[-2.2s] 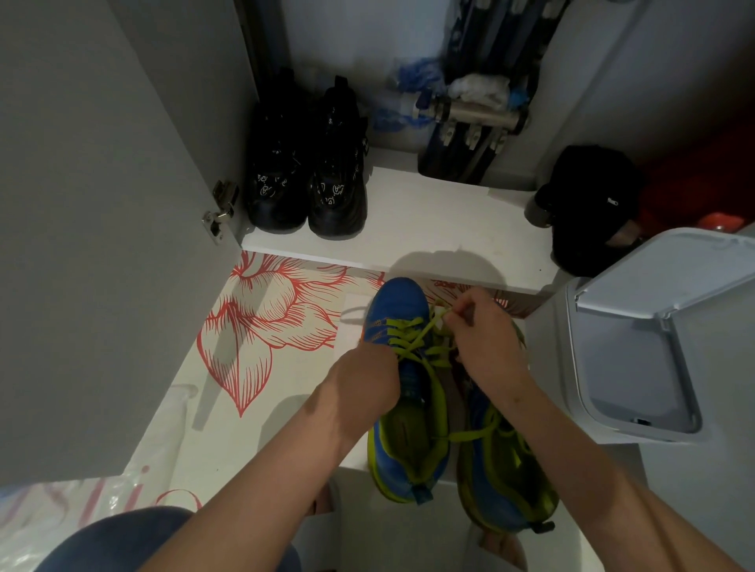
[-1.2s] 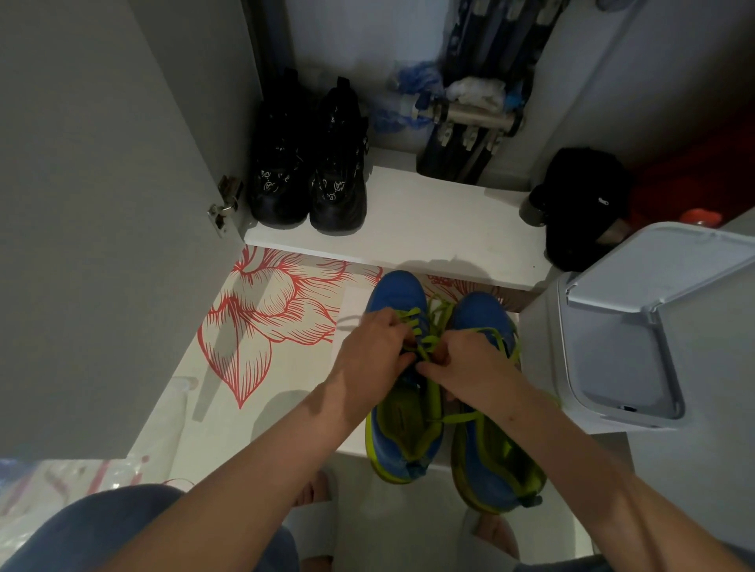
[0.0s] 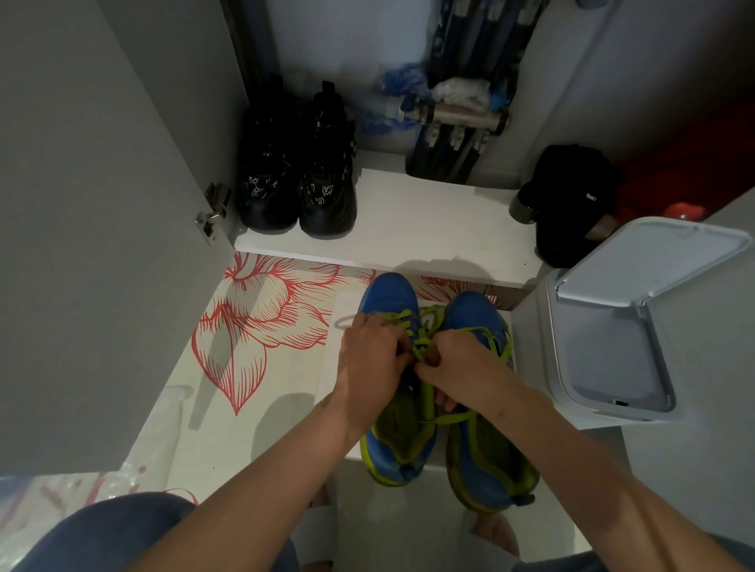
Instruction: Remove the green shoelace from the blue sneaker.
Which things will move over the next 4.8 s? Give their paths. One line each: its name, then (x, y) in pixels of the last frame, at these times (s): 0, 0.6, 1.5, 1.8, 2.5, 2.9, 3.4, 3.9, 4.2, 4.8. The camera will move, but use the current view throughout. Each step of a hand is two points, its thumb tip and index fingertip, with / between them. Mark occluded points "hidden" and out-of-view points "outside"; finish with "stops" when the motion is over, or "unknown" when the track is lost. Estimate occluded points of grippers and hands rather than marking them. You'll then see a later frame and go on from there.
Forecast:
green shoelace: (419, 337) (411, 335) (421, 337) (417, 337) (388, 326) (402, 327) (387, 326) (406, 323) (413, 324) (386, 326)
left hand: (408, 342)/(406, 340) (380, 315)/(396, 296) (399, 332)/(407, 332) (395, 331)/(401, 328) (391, 359)/(371, 363) (373, 360)/(365, 375) (375, 356)/(367, 365) (371, 362)/(364, 373) (373, 359)/(367, 374) (376, 361)/(368, 368)
right hand: (416, 363)/(429, 376) (417, 364)/(434, 375) (416, 364)/(434, 378) (416, 365)/(432, 377) (391, 344)/(390, 328) (431, 313)/(431, 319) (395, 363)/(400, 347) (440, 293)/(438, 297) (485, 280)/(480, 279) (391, 335)/(393, 330)

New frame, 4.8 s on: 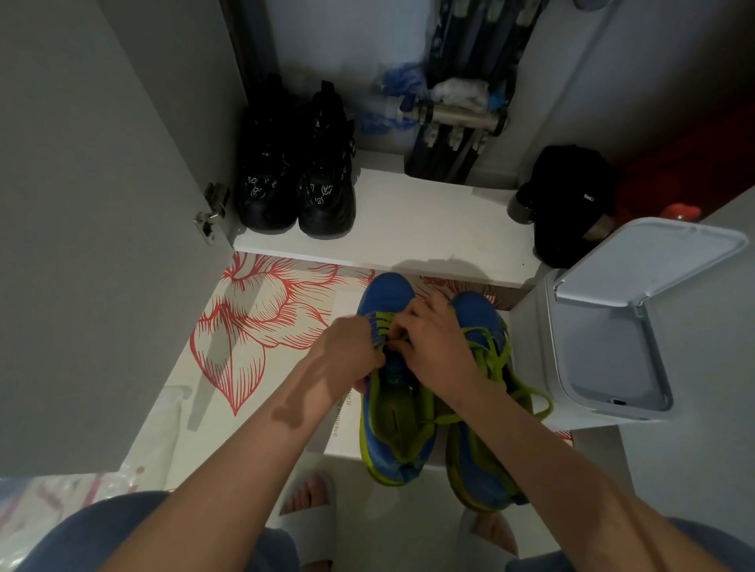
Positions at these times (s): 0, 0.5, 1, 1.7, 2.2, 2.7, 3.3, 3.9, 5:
green shoelace: (386, 326) (389, 326) (412, 324) (415, 328) (419, 330) (416, 327) (417, 327) (400, 322) (385, 317)
left hand: (376, 360)/(367, 368) (375, 362)/(367, 366) (373, 357)/(366, 363) (399, 322)/(394, 321) (408, 330)/(407, 310) (390, 304)/(391, 308) (410, 338)/(407, 312) (347, 301)/(347, 272) (393, 333)/(366, 338)
right hand: (391, 334)/(393, 329) (396, 330)/(389, 311) (474, 259)/(474, 265) (422, 359)/(437, 365) (424, 362)/(439, 366) (425, 362)/(441, 367) (423, 363)/(437, 371) (423, 363)/(439, 365) (398, 329)/(392, 319)

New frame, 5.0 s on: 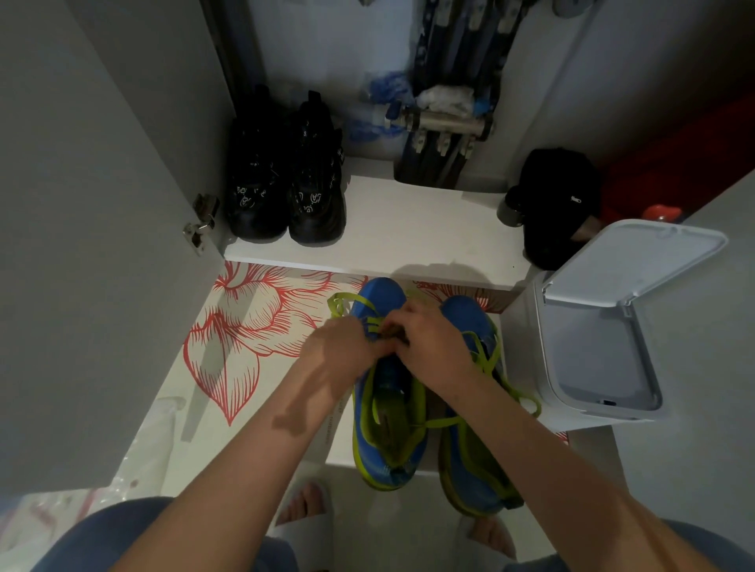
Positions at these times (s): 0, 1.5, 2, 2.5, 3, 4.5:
green shoelace: (374, 323) (378, 327) (385, 326) (405, 322) (381, 326) (410, 327)
left hand: (382, 339)/(356, 345) (370, 358)/(363, 368) (371, 359)/(363, 367) (370, 361)/(361, 371) (372, 362)/(362, 368) (403, 322)/(398, 318)
right hand: (386, 335)/(381, 326) (381, 339)/(383, 329) (390, 332)/(387, 311) (443, 288)/(445, 285) (395, 328)/(395, 323) (416, 356)/(427, 362)

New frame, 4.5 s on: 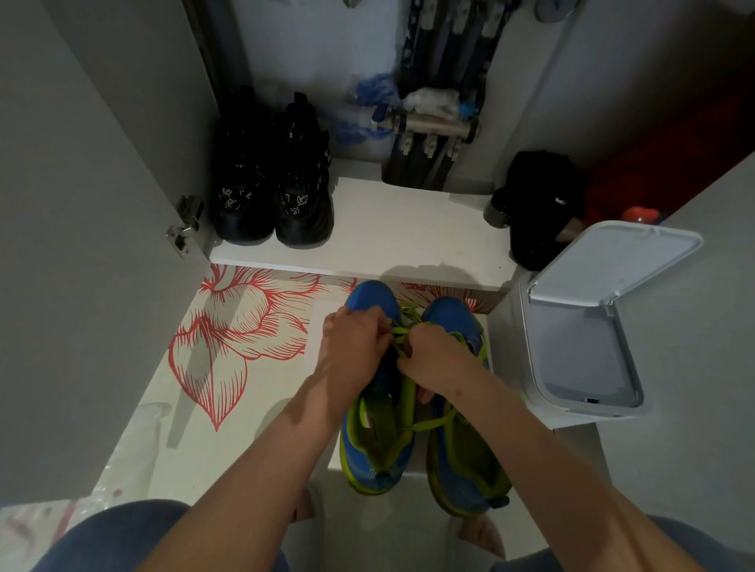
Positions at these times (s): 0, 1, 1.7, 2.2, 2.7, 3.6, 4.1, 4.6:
green shoelace: (398, 329) (395, 332) (396, 330) (381, 327) (375, 326) (382, 321) (369, 325) (370, 328)
left hand: (390, 324)/(386, 320) (382, 333)/(380, 313) (385, 329)/(382, 322) (337, 302)/(338, 278) (325, 297)/(334, 285) (356, 347)/(349, 345) stops
right hand: (403, 358)/(414, 363) (401, 359)/(412, 361) (401, 360)/(413, 361) (400, 359)/(412, 360) (404, 359)/(413, 360) (412, 307)/(408, 308) (391, 313)/(383, 308) (373, 327)/(373, 313)

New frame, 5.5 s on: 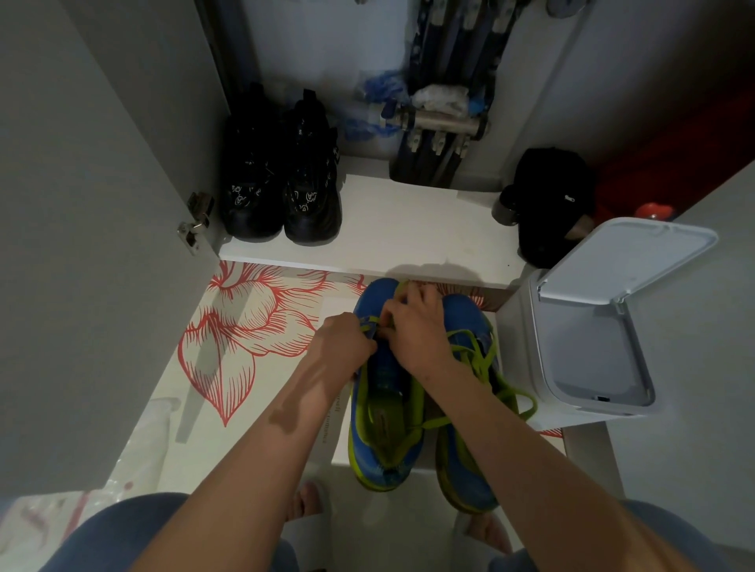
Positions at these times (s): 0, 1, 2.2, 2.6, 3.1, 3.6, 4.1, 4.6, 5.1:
green shoelace: (375, 322) (387, 320) (409, 313) (410, 313) (398, 315) (411, 311) stops
left hand: (371, 344)/(358, 345) (371, 344)/(358, 347) (377, 313)/(378, 313) (383, 299)/(393, 293) (342, 300)/(351, 300) (395, 315)/(391, 310) (385, 316)/(386, 308) (396, 327)/(389, 313) (360, 286)/(354, 283)
right hand: (386, 324)/(384, 314) (412, 298)/(409, 297) (412, 356)/(423, 358) (412, 356)/(423, 360) (413, 359)/(423, 359) (412, 357)/(423, 356) (420, 354)/(425, 356) stops

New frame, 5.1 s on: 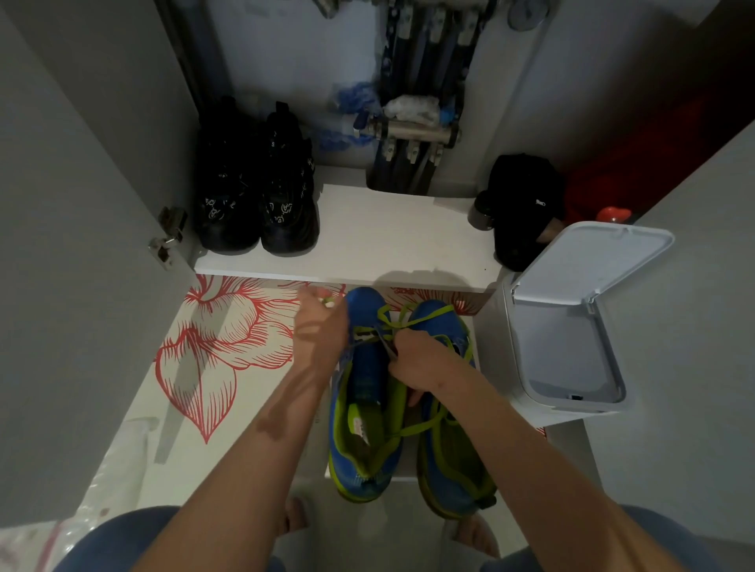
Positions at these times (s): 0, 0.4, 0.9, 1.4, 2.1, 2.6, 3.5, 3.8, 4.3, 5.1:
green shoelace: (385, 321) (369, 327) (364, 330) (361, 316) (357, 333) (358, 313) (367, 321) (358, 331) (368, 308) (368, 304)
left hand: (335, 296)/(329, 294) (319, 294)/(325, 299) (330, 319)/(312, 297) (346, 344)/(332, 344) stops
right hand: (397, 362)/(398, 364) (396, 360)/(397, 363) (368, 325)/(366, 316) (379, 310)/(374, 314) (364, 322)/(361, 318) (372, 285)/(367, 281) (394, 328)/(377, 294) (365, 328)/(365, 316) (406, 281)/(404, 266) (398, 280)/(391, 271)

